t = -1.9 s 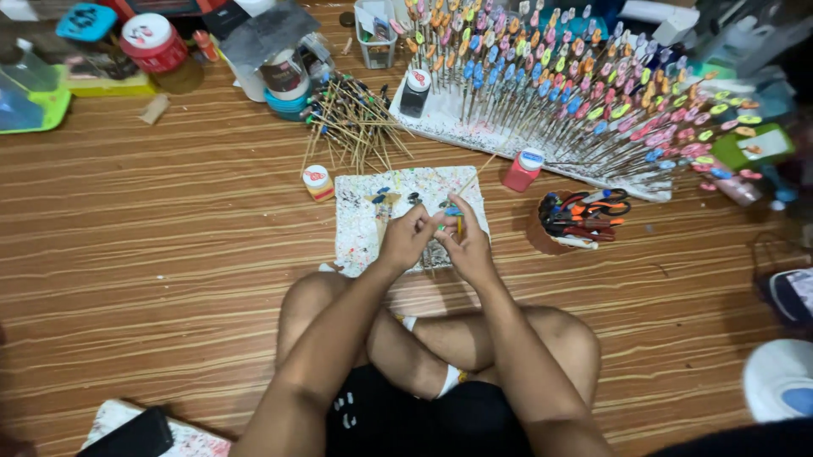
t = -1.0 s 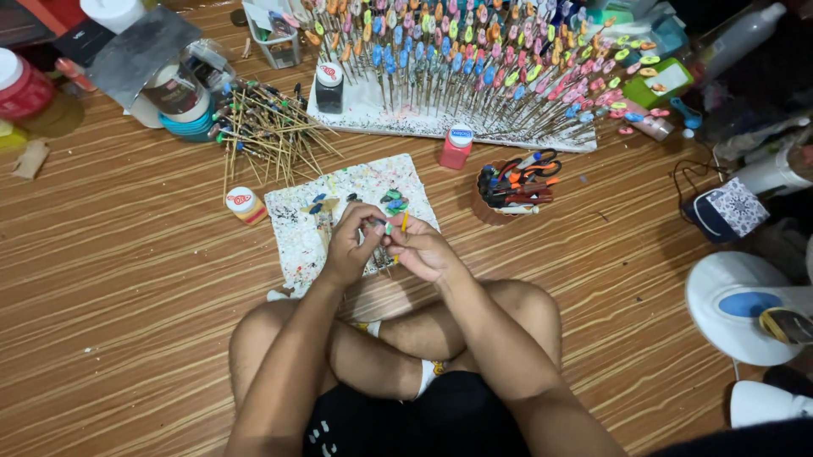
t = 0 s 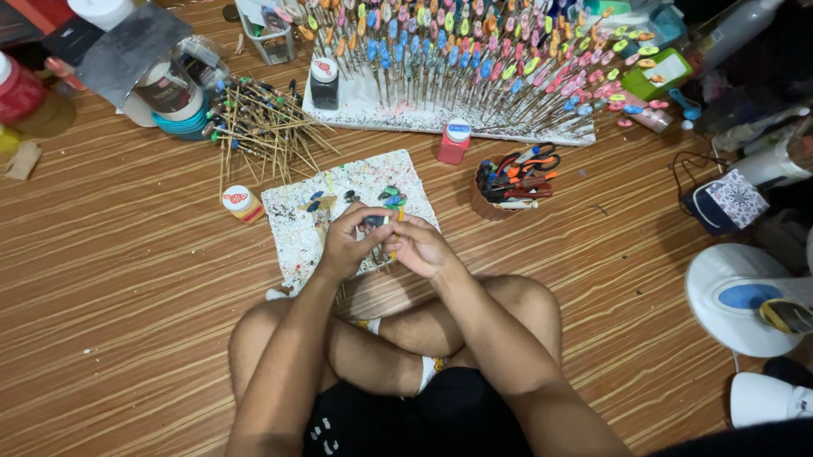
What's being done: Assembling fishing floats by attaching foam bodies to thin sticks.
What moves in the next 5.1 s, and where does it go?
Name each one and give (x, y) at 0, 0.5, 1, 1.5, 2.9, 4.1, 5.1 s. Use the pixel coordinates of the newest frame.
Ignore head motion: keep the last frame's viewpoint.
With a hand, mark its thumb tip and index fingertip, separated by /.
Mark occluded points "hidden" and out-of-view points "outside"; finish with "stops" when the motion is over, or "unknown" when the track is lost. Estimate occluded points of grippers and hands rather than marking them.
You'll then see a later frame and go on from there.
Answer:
small yellow craft knife: (398, 232) (424, 218) (419, 227) (409, 224) hidden (426, 207) (418, 217)
green and white foam float body: (382, 221) (419, 203) (413, 211) (404, 210) (389, 204) (398, 203) (392, 210)
left hand: (391, 230)/(390, 211) (285, 187)/(290, 180) (278, 188)/(280, 189) (307, 211)/(297, 206) (381, 211)/(378, 199) (359, 202)/(362, 198) (382, 212)/(387, 208)
right hand: (393, 222)/(384, 215) (424, 203)/(422, 202) (419, 212)/(415, 209) (405, 210)/(407, 210) (401, 205)/(394, 202) (403, 208)/(402, 200) (389, 217)/(390, 203)

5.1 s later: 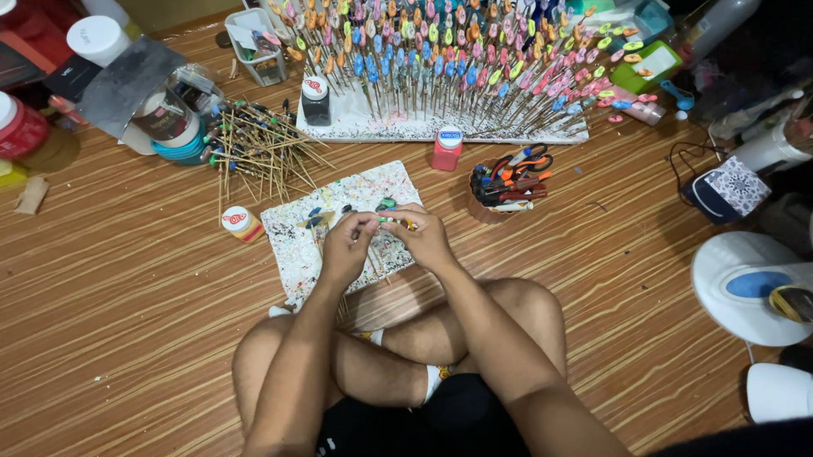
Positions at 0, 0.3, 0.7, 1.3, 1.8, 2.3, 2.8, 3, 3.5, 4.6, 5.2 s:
small yellow craft knife: (410, 226) (423, 215) (406, 229) (414, 220) (419, 225) (414, 229) (415, 226) (417, 225) (414, 225) (413, 231) (409, 231)
green and white foam float body: (384, 220) (367, 214) (387, 224) (383, 221) (375, 228) stops
left hand: (373, 223)/(378, 219) (357, 215)/(366, 211) (375, 227)/(380, 220) (374, 226)/(378, 226) (370, 227)/(372, 221) (374, 233)/(375, 226) (373, 228)/(371, 218) (379, 230)/(378, 219) stops

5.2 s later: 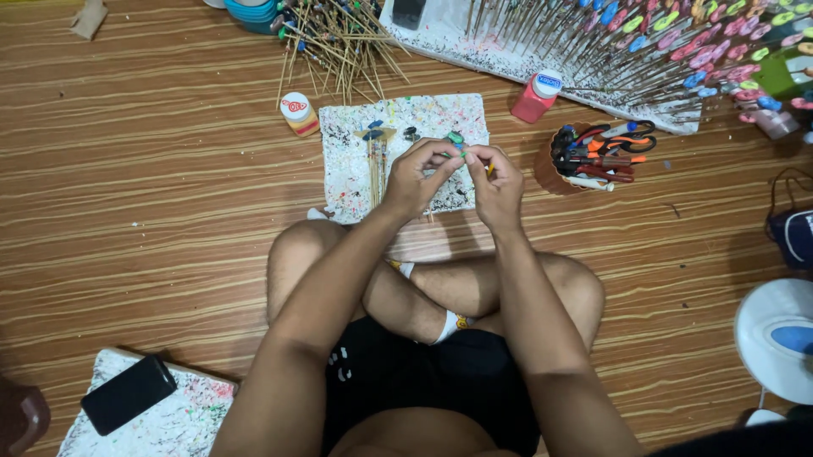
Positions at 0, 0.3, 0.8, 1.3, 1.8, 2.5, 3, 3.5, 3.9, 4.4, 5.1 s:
small yellow craft knife: (490, 169) (498, 166) (495, 163) (509, 158) (494, 158) (436, 180) (523, 137) (484, 161) (479, 162) (470, 162) (473, 179)
green and white foam float body: (461, 154) (463, 152) (460, 153) (484, 141) (474, 151) (464, 161) (464, 161) hidden hidden hidden hidden
dark and white foam float body: (410, 131) (410, 131) (410, 131) (410, 131) (410, 131) (414, 127) (421, 124) (465, 155) (458, 152) (454, 154) (455, 173)
thin bamboo stick: hidden hidden hidden (422, 179) (422, 179) (418, 186) (457, 167) (522, 137) (497, 141) hidden hidden
left hand: (458, 160)/(457, 152) (460, 162)/(456, 144) (461, 163)/(457, 142) (434, 134)/(436, 122) (415, 143)/(405, 118) (415, 150)/(413, 122) (436, 128)/(431, 118) (472, 167)/(469, 146) (470, 163)/(469, 142) (464, 164)/(464, 142) (456, 176)/(465, 161)
right hand: (469, 154)/(464, 151) (480, 154)/(472, 142) (469, 153)/(473, 133) (488, 143)/(486, 141) (475, 161)/(477, 155) (428, 189)/(432, 184) (522, 149)/(520, 115) (479, 160)/(486, 150) (472, 159)/(475, 155) (473, 162)/(464, 156) (464, 184)/(466, 179)

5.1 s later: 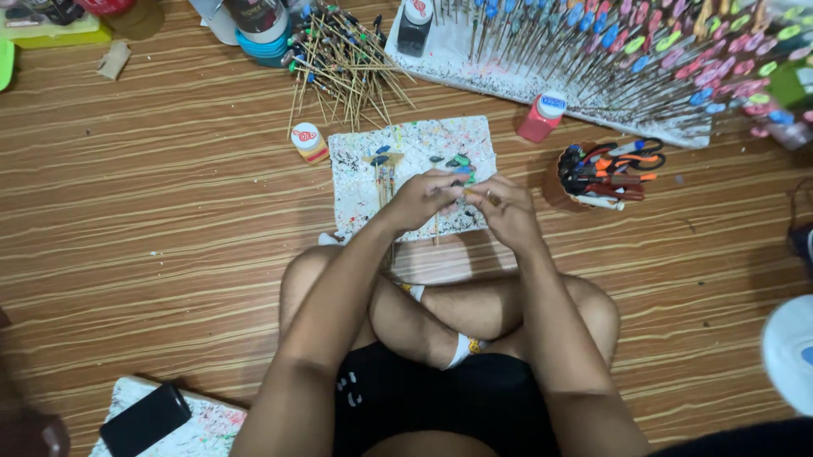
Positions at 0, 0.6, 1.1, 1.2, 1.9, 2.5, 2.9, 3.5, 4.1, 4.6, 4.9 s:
small yellow craft knife: (473, 193) (475, 195) (477, 196) (463, 189) (463, 188) (459, 185) (466, 176) (473, 179) (466, 186) (461, 192) (463, 197)
dark and white foam float body: (455, 188) (461, 171) (451, 185) (453, 183) (458, 182) (455, 178) (452, 169) (459, 179) (453, 169) (451, 178) (453, 178)
thin bamboo stick: hidden (531, 173) (477, 247) (485, 251) (504, 237) (506, 218) (518, 206) (500, 225) hidden hidden hidden
left hand: (456, 191)/(464, 177) (456, 173)/(456, 157) (448, 191)/(462, 173) (449, 188)/(462, 172) (454, 185)/(460, 176) (455, 177)/(460, 173) (456, 176)/(450, 148) (461, 190)/(466, 168) (449, 178)/(450, 165) (460, 184)/(459, 168) (455, 182)/(468, 164)
right hand: (464, 198)/(466, 193) (468, 178)/(464, 181) (460, 198)/(460, 187) (467, 194)/(464, 188) (469, 192)/(464, 198) (463, 190)/(459, 201) (464, 183)/(472, 168) (467, 183)/(470, 174) (464, 189)/(466, 161) (452, 193)/(457, 170) (450, 191)/(456, 186)

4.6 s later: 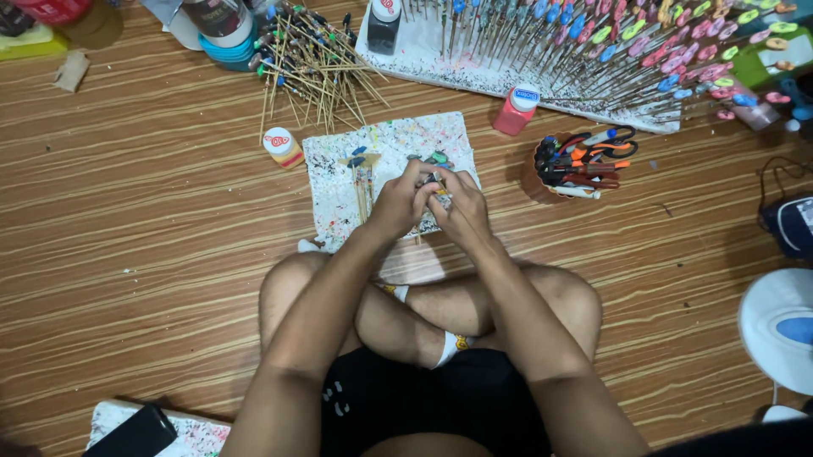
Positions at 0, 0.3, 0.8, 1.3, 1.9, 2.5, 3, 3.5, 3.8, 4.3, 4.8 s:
small yellow craft knife: (441, 193) (443, 197) (448, 204) (463, 185) (469, 184) (468, 190) (455, 195) (456, 200) (499, 186) (489, 185) (471, 185)
dark and white foam float body: (429, 179) (432, 179) (438, 185) (438, 182) (442, 185) (448, 192) (440, 192) (444, 188) (497, 172) (482, 174) (447, 181)
left hand: (438, 185)/(437, 169) (434, 183)/(446, 165) (441, 188)/(438, 182) (436, 182)/(426, 179) (444, 197)/(442, 177) (450, 204)/(453, 185) (446, 206)/(451, 188) (430, 196)/(437, 181) (348, 143)/(343, 133) (392, 186)/(385, 181) (457, 190)/(446, 177)
right hand: (432, 194)/(435, 171) (430, 192)/(435, 187) (435, 195)/(451, 209) (432, 192)/(453, 149) (452, 188)/(444, 180) (453, 193)/(457, 191) (446, 195)/(440, 185) (452, 189)/(443, 182) (498, 174)/(498, 170) (483, 175)/(486, 173) (451, 185)/(454, 178)

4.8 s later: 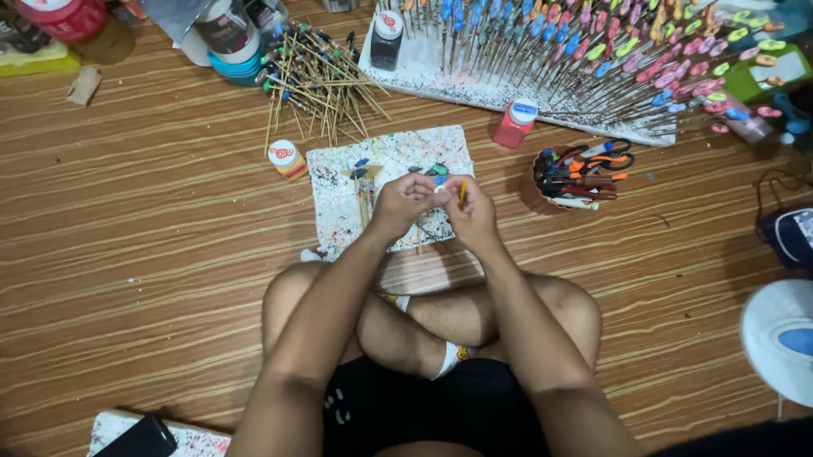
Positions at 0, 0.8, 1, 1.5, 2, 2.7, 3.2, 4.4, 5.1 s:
small yellow craft knife: (462, 193) (469, 183) (467, 190) (474, 190) (479, 191) (474, 195) (466, 195) (467, 188) (476, 194)
left hand: (448, 197)/(438, 185) (427, 170)/(431, 164) (436, 186)/(433, 171) (433, 192)/(436, 187) (428, 182)/(431, 181) (434, 193)/(438, 184) (438, 195)/(438, 184) stops

